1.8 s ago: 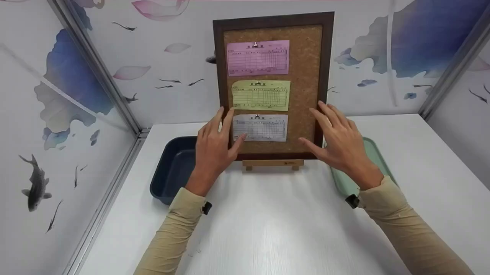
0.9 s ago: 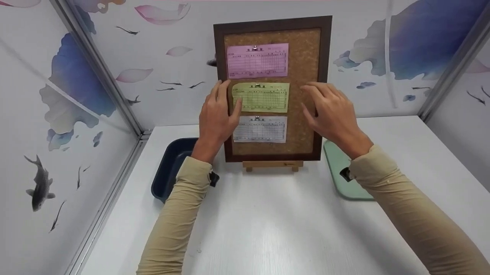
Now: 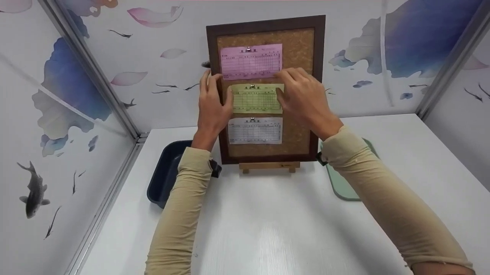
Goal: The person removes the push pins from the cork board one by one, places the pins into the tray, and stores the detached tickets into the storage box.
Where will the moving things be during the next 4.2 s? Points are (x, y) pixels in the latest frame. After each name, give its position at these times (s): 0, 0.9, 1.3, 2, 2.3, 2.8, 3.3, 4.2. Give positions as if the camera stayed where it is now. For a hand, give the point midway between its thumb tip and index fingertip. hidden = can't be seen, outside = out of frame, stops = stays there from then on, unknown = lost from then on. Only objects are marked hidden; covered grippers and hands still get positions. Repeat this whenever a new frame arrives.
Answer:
left hand: (231, 84) (230, 64) (229, 64) (228, 71) stops
right hand: (279, 85) (266, 77) (263, 72) (257, 59) (257, 58) (255, 55) (254, 53) (255, 50)

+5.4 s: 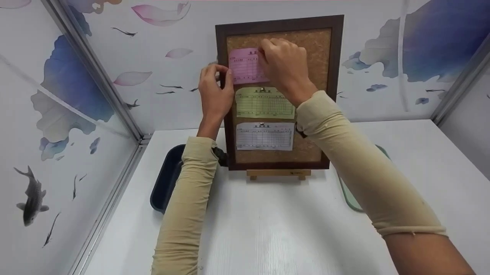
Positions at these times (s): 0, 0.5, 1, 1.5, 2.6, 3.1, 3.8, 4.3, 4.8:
pink ticket: (257, 66) (251, 65) (248, 66) (245, 71) (242, 77) (238, 82) (239, 93) (237, 99) (232, 105)
silver push pin: hidden hidden hidden hidden (329, 75) (343, 91) (351, 105) (358, 116) (362, 125)
left hand: (234, 73) (226, 73) (222, 74) (219, 78) (214, 82) (209, 91) (213, 106) (213, 114) (208, 120)
right hand: (266, 54) (269, 53) (280, 54) (295, 56) (334, 77) (349, 90) (354, 107) (362, 118) (366, 126)

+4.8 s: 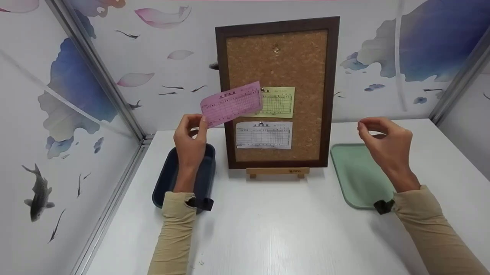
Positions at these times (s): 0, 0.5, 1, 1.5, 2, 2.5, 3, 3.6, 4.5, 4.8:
pink ticket: (231, 105) (229, 111) (225, 115) (221, 117) (214, 136) (207, 155) (192, 167) (196, 176) (194, 186) (194, 186)
silver push pin: (358, 123) (362, 129) (362, 139) (361, 150) (360, 158) (359, 162) (359, 165) (359, 166) (360, 170) (360, 170)
left hand: (209, 119) (207, 127) (201, 130) (195, 132) (188, 132) (187, 134) (189, 141) (193, 154) (202, 154) (204, 154)
right hand: (363, 124) (366, 133) (366, 143) (364, 151) (363, 159) (361, 163) (361, 166) (362, 167) stops

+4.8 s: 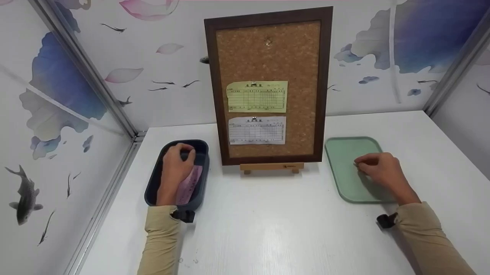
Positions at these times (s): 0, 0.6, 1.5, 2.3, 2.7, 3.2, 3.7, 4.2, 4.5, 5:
left hand: (197, 151) (200, 151) (213, 136) (224, 119) (230, 114) (232, 108) (234, 109) (236, 102) (235, 98) (231, 98)
right hand: (358, 164) (358, 162) (350, 145) (330, 132) (317, 124) (296, 117) (284, 108) (271, 103) (266, 96) (260, 90)

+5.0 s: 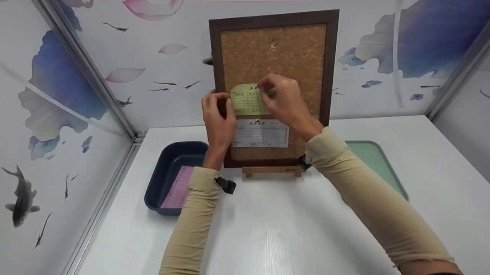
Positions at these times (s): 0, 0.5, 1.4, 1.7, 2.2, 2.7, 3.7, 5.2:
yellow-green ticket: (258, 100) (256, 100) (254, 100) (255, 101) (257, 100) (259, 100) (258, 98) (247, 125)
silver push pin: (258, 86) (258, 86) (257, 86) (257, 86) (259, 86) (260, 86) (286, 80) (341, 108)
left hand: (234, 100) (235, 99) (236, 99) (235, 100) (236, 100) (235, 99) (232, 99) (220, 121)
right hand: (264, 92) (262, 91) (260, 87) (261, 88) (263, 88) (266, 88) (292, 81) (346, 114)

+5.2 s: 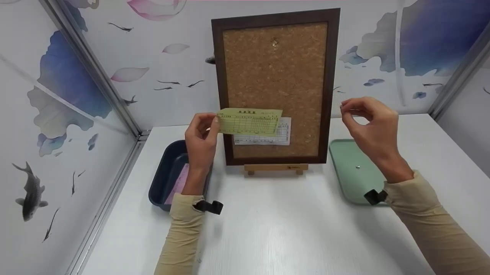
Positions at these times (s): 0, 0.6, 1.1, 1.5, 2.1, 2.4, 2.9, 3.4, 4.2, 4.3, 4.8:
yellow-green ticket: (249, 122) (240, 129) (235, 132) (231, 148) (212, 152) (207, 154) (193, 152) (177, 158) (183, 178) (185, 178) (189, 182)
silver push pin: (341, 106) (360, 131) (363, 144) (366, 147) (364, 153) (363, 157) (362, 159) (362, 162) (361, 166) stops
left hand: (222, 119) (215, 125) (212, 129) (209, 129) (200, 131) (194, 133) (175, 135) (165, 140) (186, 152) (189, 153) (192, 145)
right hand: (347, 112) (366, 135) (367, 147) (370, 147) (366, 154) (365, 157) (365, 160) (366, 161) (366, 166) stops

